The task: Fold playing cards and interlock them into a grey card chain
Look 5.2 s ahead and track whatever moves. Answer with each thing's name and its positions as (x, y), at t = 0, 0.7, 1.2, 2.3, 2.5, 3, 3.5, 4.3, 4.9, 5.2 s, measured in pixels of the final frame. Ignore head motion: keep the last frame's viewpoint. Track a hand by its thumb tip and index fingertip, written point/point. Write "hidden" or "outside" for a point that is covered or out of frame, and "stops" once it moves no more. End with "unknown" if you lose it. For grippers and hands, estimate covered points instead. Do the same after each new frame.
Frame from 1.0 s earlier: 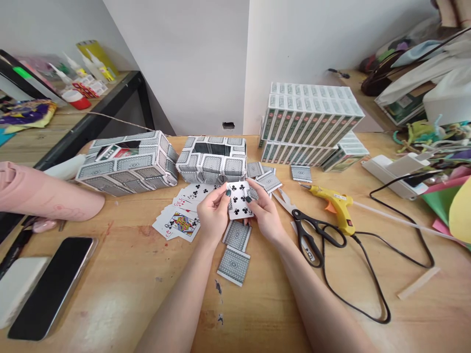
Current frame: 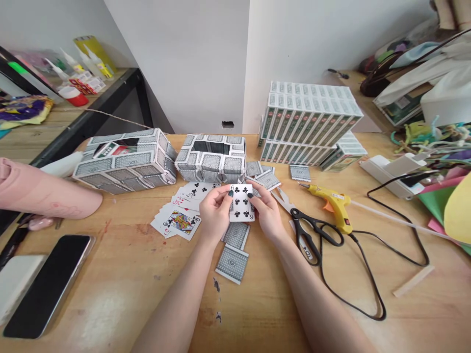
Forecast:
grey-backed club playing cards: (241, 203) (244, 206) (245, 206) (236, 211) (234, 213) (233, 216) (231, 219) (238, 218) (236, 218) (234, 217)
left hand: (234, 194)/(232, 187) (235, 197)/(236, 193) (236, 197)/(241, 193) (230, 201)/(239, 202) (230, 201)/(237, 203) (236, 198)/(239, 200) (238, 198)/(240, 203) (240, 201)/(243, 204) (240, 199)/(239, 210) (238, 196)/(241, 205)
right hand: (250, 198)/(246, 185) (252, 199)/(249, 194) (253, 199)/(251, 196) (242, 200)/(242, 211) (240, 204)/(242, 213) (235, 206)/(239, 220) (234, 208)/(235, 219) (240, 209)/(238, 214) (241, 214)/(233, 213) (241, 218)/(231, 214)

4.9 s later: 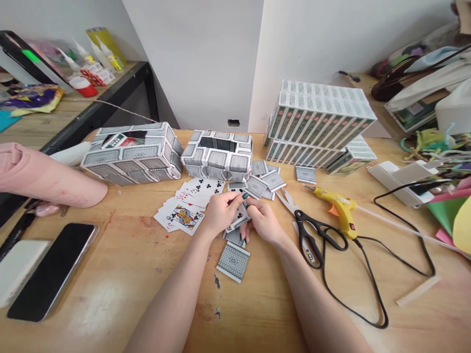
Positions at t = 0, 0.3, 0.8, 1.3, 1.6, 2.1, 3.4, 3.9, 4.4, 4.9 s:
grey-backed club playing cards: (239, 216) (237, 215) (243, 200) (246, 200) (248, 201) (249, 203) (242, 192) (240, 201) stops
left hand: (244, 197)/(242, 208) (243, 194)/(244, 203) (238, 194)/(244, 192) (238, 199)/(247, 194) (239, 200)/(246, 198) (245, 202)/(245, 205) (240, 193)/(238, 191) (236, 191)/(233, 183) (232, 192)/(236, 191) (232, 194)/(237, 188)
right hand: (245, 213)/(237, 211) (245, 216)/(235, 211) (249, 195)/(247, 198) (255, 197)/(250, 198) (258, 199)/(252, 201) (251, 203)/(247, 204) (256, 194)/(253, 183) (245, 197)/(243, 194) (247, 194)/(249, 195) (249, 198)/(247, 194)

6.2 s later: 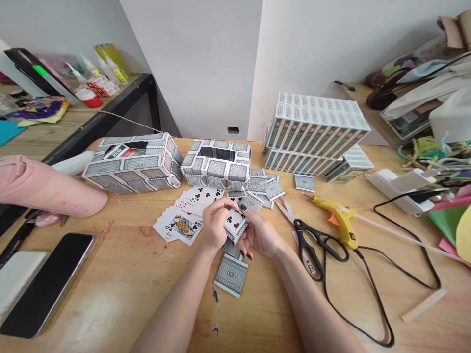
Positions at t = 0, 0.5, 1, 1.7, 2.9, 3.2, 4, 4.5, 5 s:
grey-backed club playing cards: (235, 224) (235, 223) (235, 222) (234, 215) (234, 219) (235, 217) (235, 214) (240, 213) (237, 206)
left hand: (228, 209)/(238, 213) (232, 200)/(237, 209) (243, 205)/(245, 206) (235, 197)/(241, 203) (240, 202)/(241, 207) (238, 199)/(240, 205) (233, 197)/(238, 205) (235, 200)/(230, 214) (230, 194)/(234, 200)
right hand: (241, 209)/(236, 226) (239, 211)/(237, 229) (236, 213)/(235, 221) (237, 211)/(230, 215) (241, 223)/(230, 217) (238, 211)/(233, 215) (242, 207)/(240, 218) (253, 200)/(254, 219) (244, 209)/(240, 216)

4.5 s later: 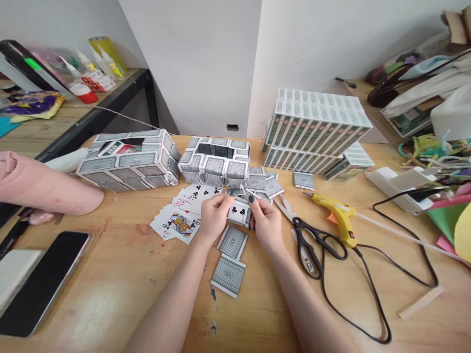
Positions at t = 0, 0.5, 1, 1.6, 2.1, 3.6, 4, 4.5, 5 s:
grey-backed club playing cards: (238, 211) (235, 204) (237, 205) (245, 202) (245, 202) (247, 199) (244, 200) (243, 202) (249, 198)
left hand: (233, 198)/(228, 212) (228, 192)/(232, 198) (231, 193)/(236, 191) (235, 203)/(241, 189) (232, 199)/(240, 192) (242, 214)/(242, 212) (239, 216)/(238, 215) (241, 215)/(241, 217) (247, 217)/(247, 214)
right hand: (251, 198)/(252, 217) (242, 207)/(238, 215) (246, 205)/(238, 202) (255, 195)/(247, 196) (254, 195)/(242, 197) (257, 197)/(257, 186) (247, 201)/(249, 189) (246, 204)/(244, 197) (249, 202)/(257, 190)

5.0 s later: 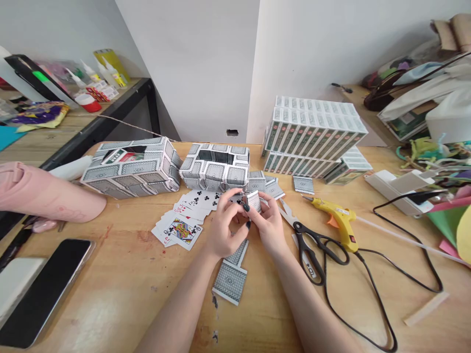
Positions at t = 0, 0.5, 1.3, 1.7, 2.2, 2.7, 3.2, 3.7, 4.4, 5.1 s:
left hand: (248, 222)/(247, 219) (240, 207)/(240, 203) (236, 202)/(243, 197) (241, 210)/(244, 194) (246, 218)/(246, 192) (247, 220)/(245, 193) (248, 217)/(244, 193) (245, 216)/(244, 194) (242, 218)/(247, 196) (239, 214)/(242, 193)
right hand: (249, 207)/(257, 195) (241, 216)/(246, 196) (237, 224)/(244, 198) (235, 220)/(250, 194) (247, 215)/(248, 195) (252, 210)/(248, 193) (250, 206)/(245, 198) (252, 206)/(243, 207) (251, 206)/(249, 216) (246, 215)/(241, 203)

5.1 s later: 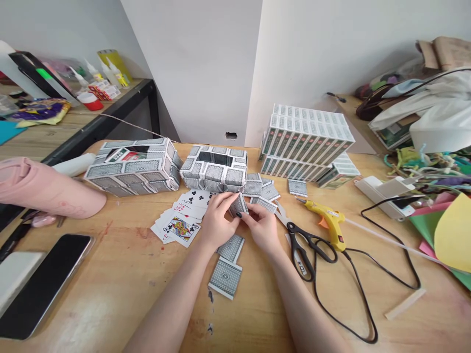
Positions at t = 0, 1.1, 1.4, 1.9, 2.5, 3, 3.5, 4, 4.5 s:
left hand: (236, 214)/(239, 194) (235, 206)/(235, 202) (236, 207)/(237, 204) (231, 202)/(229, 207) (237, 204)/(240, 201) (238, 209)/(241, 205) (237, 204)/(236, 210) (230, 201)/(230, 215) (237, 204)/(235, 217)
right hand: (242, 214)/(238, 203) (248, 207)/(243, 204) (248, 206)/(250, 215) (234, 218)/(235, 205) (247, 205)/(253, 203) (247, 206)/(254, 208) (238, 212)/(241, 210) (240, 210)/(242, 220) (245, 211)/(248, 225)

